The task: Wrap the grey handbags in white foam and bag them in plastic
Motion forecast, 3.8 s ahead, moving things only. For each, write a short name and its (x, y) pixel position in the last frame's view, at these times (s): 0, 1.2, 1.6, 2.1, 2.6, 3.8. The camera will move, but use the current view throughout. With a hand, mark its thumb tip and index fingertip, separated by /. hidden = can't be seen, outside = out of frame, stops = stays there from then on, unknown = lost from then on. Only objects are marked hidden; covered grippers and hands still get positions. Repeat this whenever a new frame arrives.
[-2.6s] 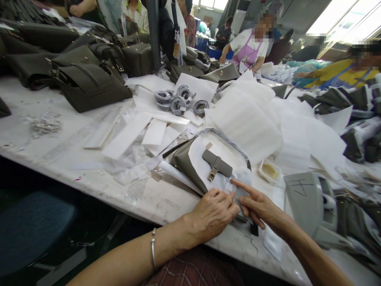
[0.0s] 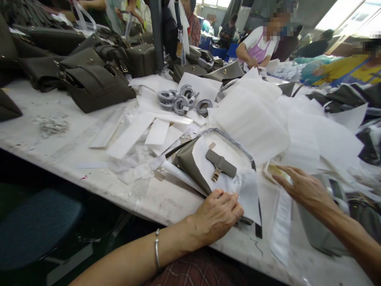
left hand: (234, 212)/(237, 207) (235, 212)/(238, 205) (235, 212)/(238, 205) (235, 212)/(238, 205) (231, 210)/(233, 205) (204, 194)/(211, 186)
right hand: (275, 174)/(276, 167) (241, 176)/(240, 169) (241, 178)/(240, 169) (242, 179)/(243, 170) (238, 204)/(235, 194) (225, 199)/(218, 182)

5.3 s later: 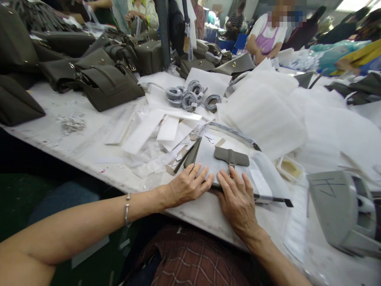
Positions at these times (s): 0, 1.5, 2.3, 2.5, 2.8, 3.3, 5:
grey handbag with white foam wrap: (227, 167) (213, 166) (213, 165) (213, 165) (214, 162) (226, 158) (211, 172)
white foam strip: hidden (296, 223) (297, 219) (295, 225) (287, 223) (216, 218) hidden
left hand: (204, 184)/(213, 177) (186, 179)/(197, 178) (186, 180)/(199, 178) (186, 179)/(198, 177) (187, 178)/(199, 173) (186, 172)/(193, 161) (187, 191)/(195, 186)
right hand: (222, 189)/(217, 174) (286, 165)/(285, 163) (301, 208)/(301, 210) (297, 218)/(295, 220) (299, 219)/(296, 216) (226, 215)/(221, 212) unknown

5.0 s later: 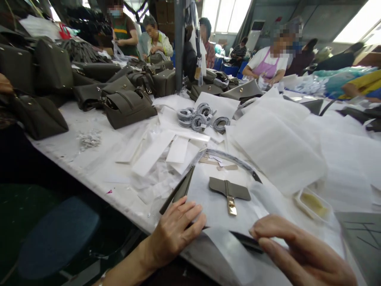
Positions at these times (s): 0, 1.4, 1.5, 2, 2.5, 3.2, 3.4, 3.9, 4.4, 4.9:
grey handbag with white foam wrap: (223, 203) (231, 203) (231, 203) (231, 203) (234, 204) (231, 208) (238, 202) (239, 203) stops
white foam strip: hidden (214, 165) (212, 167) (210, 166) (212, 160) (211, 176) (214, 189) (218, 197) (218, 200) (218, 196)
left hand: (197, 226)/(206, 220) (211, 224)/(219, 219) (211, 224)/(219, 219) (213, 224)/(219, 220) (213, 224)/(220, 220) (212, 223)/(220, 220) (211, 224)/(217, 217) (210, 223)/(214, 216) (211, 224)/(218, 217) (211, 225)/(220, 216)

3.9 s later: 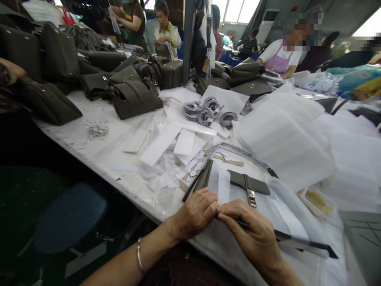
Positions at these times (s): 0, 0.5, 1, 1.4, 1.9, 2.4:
right hand: (222, 215)/(221, 217) (215, 245)/(211, 249) (206, 238)/(198, 236) (207, 242)/(197, 238) (203, 236)/(198, 236) (210, 246)/(207, 251)

